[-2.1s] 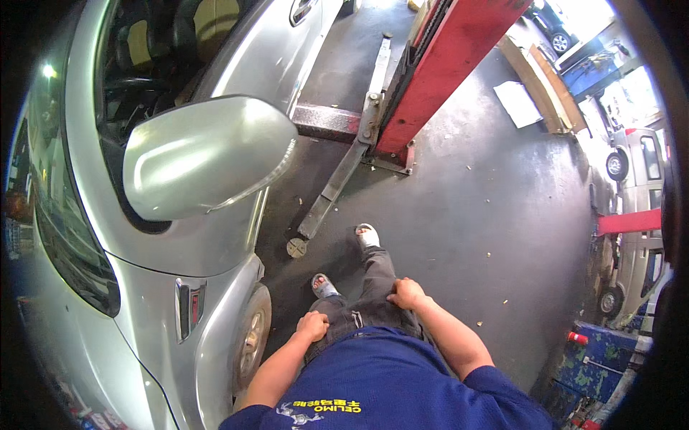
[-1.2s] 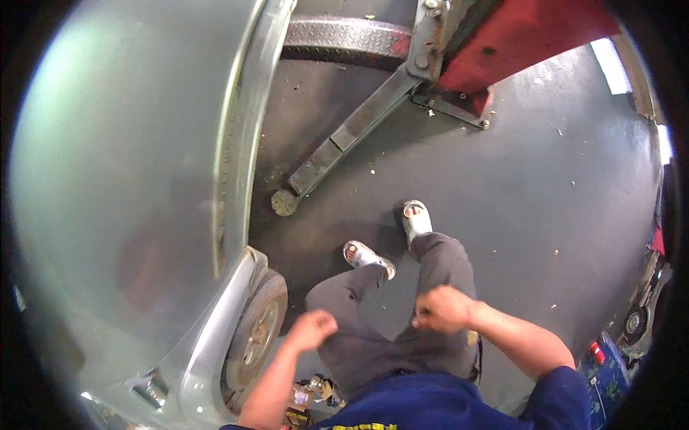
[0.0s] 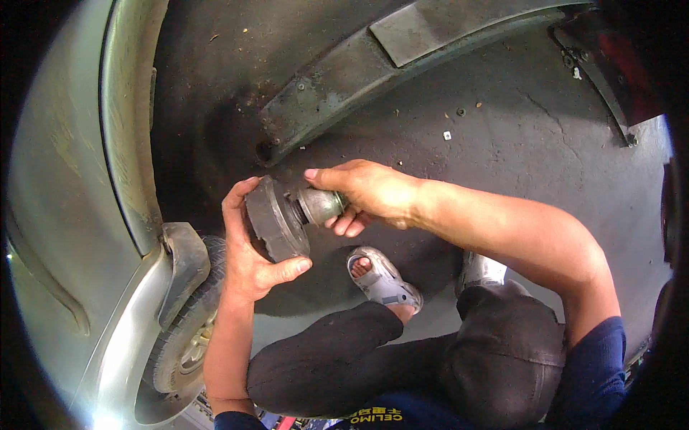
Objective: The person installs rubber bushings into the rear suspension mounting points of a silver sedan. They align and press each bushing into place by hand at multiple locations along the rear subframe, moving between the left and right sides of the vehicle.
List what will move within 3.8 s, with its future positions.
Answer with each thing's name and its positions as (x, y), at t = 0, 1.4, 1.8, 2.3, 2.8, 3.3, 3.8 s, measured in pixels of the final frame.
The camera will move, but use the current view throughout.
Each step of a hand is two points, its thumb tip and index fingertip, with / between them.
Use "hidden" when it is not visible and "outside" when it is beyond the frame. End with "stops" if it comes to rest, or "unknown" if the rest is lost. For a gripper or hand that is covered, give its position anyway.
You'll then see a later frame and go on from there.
round rubber lift pad with threaded stem: (283, 217) (292, 206) (278, 211) (267, 206) (236, 159) (231, 129) (215, 101)
gray telescoping lift arm: (388, 52) (388, 52) (388, 52) (388, 52) (388, 52) (368, 47) (353, 24)
left hand: (309, 265)/(252, 179) (293, 243)/(260, 171) (284, 246)/(252, 180) (275, 227)/(241, 175) (257, 169)/(217, 144) (252, 133)/(213, 119) (224, 85)/(192, 98)
right hand: (308, 180)/(316, 210) (335, 182)/(339, 178) (323, 173)/(330, 192) (330, 189)/(336, 175) (369, 182)/(376, 187) (354, 149)/(362, 150) (359, 167)/(367, 172)

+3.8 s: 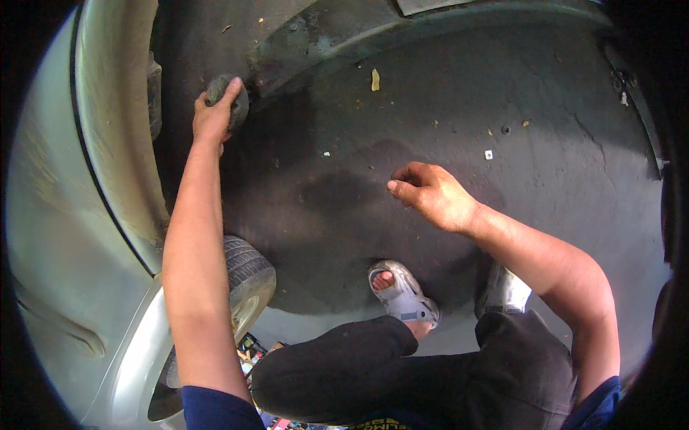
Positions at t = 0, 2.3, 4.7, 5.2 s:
round rubber lift pad with threaded stem: (228, 99) (227, 101) (185, 74) hidden
gray telescoping lift arm: (388, 16) (389, 14) outside outside
right hand: (389, 184)/(397, 186) (224, 123)/(250, 112) (191, 113)/(185, 88) (353, 173)/(349, 158)

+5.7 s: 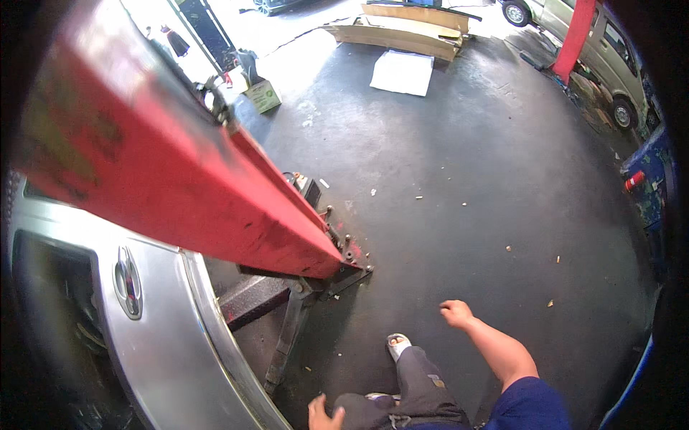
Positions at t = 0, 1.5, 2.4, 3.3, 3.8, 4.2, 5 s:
round rubber lift pad with threaded stem: hidden (243, 163) (243, 163) (243, 163) (226, 158) (214, 173) (210, 181)
gray telescoping lift arm: (261, 199) (261, 199) (261, 199) (261, 199) (249, 196) (242, 202) (237, 204)
left hand: (343, 411)/(321, 396) (301, 104)/(296, 115) (240, 105)/(243, 109) (244, 178)/(245, 185) (254, 202)/(249, 210) (251, 209)/(245, 218) (250, 216)/(246, 223)
right hand: (444, 311)/(441, 306) (350, 61)/(351, 65) (239, 95)/(238, 96) (222, 160)/(221, 157) (224, 169)/(225, 167) (215, 182)/(214, 180) (211, 184)/(202, 190)

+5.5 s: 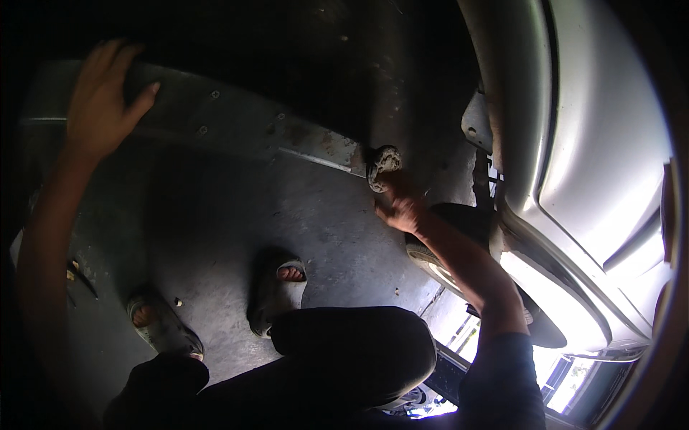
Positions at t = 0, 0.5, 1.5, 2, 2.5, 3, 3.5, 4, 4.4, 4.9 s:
round rubber lift pad with threaded stem: (384, 168) (393, 167) (352, 222) (343, 223) (342, 226) (340, 217) (343, 219) (357, 216) (354, 215) (336, 210)
left hand: (143, 83)/(133, 43) (161, 73)/(149, 26) (356, 230)/(329, 236) (323, 229)/(301, 248) (322, 215)/(303, 243) (335, 227)/(326, 208) (320, 202)/(312, 224) (334, 199)/(323, 221) (341, 199)/(322, 208) (289, 219)/(298, 206)
right hand: (372, 208)/(376, 177) (376, 169)/(400, 144) (409, 256)/(363, 206) (386, 273)/(374, 202) (377, 286)/(376, 199) (384, 259)/(366, 197) (368, 278)/(375, 197) (378, 259)/(362, 195) (370, 254)/(346, 198) (349, 253)/(329, 195)

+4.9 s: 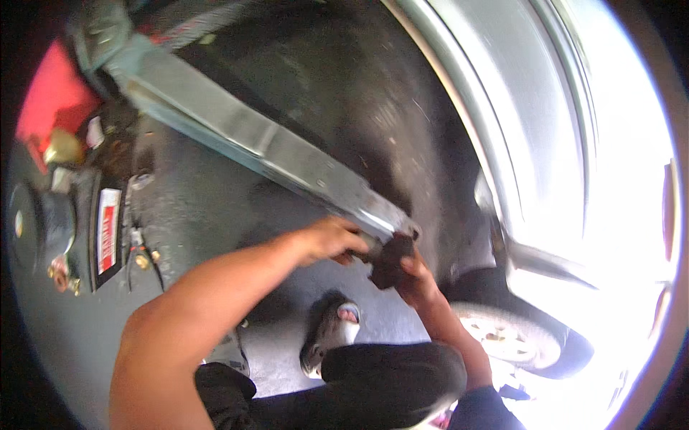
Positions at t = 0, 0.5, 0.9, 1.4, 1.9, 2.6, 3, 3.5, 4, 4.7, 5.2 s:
round rubber lift pad with threaded stem: (389, 259) (411, 266) (420, 270) (431, 272) (447, 248) (426, 228) (436, 243) (452, 225) (455, 201) stops
gray telescoping lift arm: (274, 153) (274, 153) (274, 153) (274, 153) (274, 153) (282, 160) (306, 178) (325, 163) (332, 143) stops
left hand: (367, 246)/(369, 244) (376, 242)/(366, 256) (382, 251)/(378, 253) (388, 244)/(381, 263) (370, 215)/(356, 223) (320, 201)/(336, 155) (309, 204)/(332, 155) (313, 177)/(340, 133) (319, 150)/(345, 113) (310, 147)/(341, 109) (309, 148)/(339, 108)
right hand: (407, 264)/(390, 237) (399, 283)/(406, 237) (409, 281)/(412, 243) (411, 289)/(421, 245) (426, 255)/(443, 233) (405, 245)/(422, 214) (420, 259)/(432, 230) (433, 234)/(449, 223) (452, 209)/(449, 209) (446, 208)/(449, 202) (444, 194)/(450, 187)

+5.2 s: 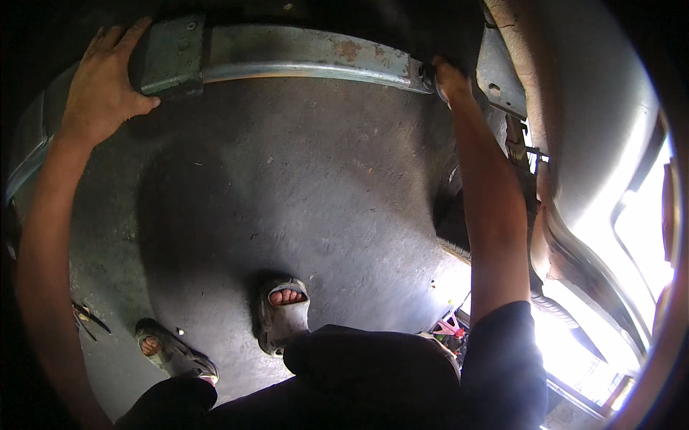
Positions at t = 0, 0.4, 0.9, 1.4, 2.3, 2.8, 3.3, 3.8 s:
gray telescoping lift arm: (183, 56) (182, 64) (185, 58) (185, 58) (155, 62) (155, 62) hidden hidden
left hand: (131, 104)/(145, 19) (133, 106)/(143, 24) (132, 103)/(148, 16) (128, 99)/(144, 18) (159, 143)/(151, 32) (209, 417)/(194, 396) unknown
right hand: (426, 70)/(435, 59) (438, 131)/(438, 107) (448, 93)/(438, 95) (440, 108)/(452, 101) (376, 222)/(372, 229) (417, 363)/(406, 356) outside/(440, 424) (475, 393)/(470, 391)

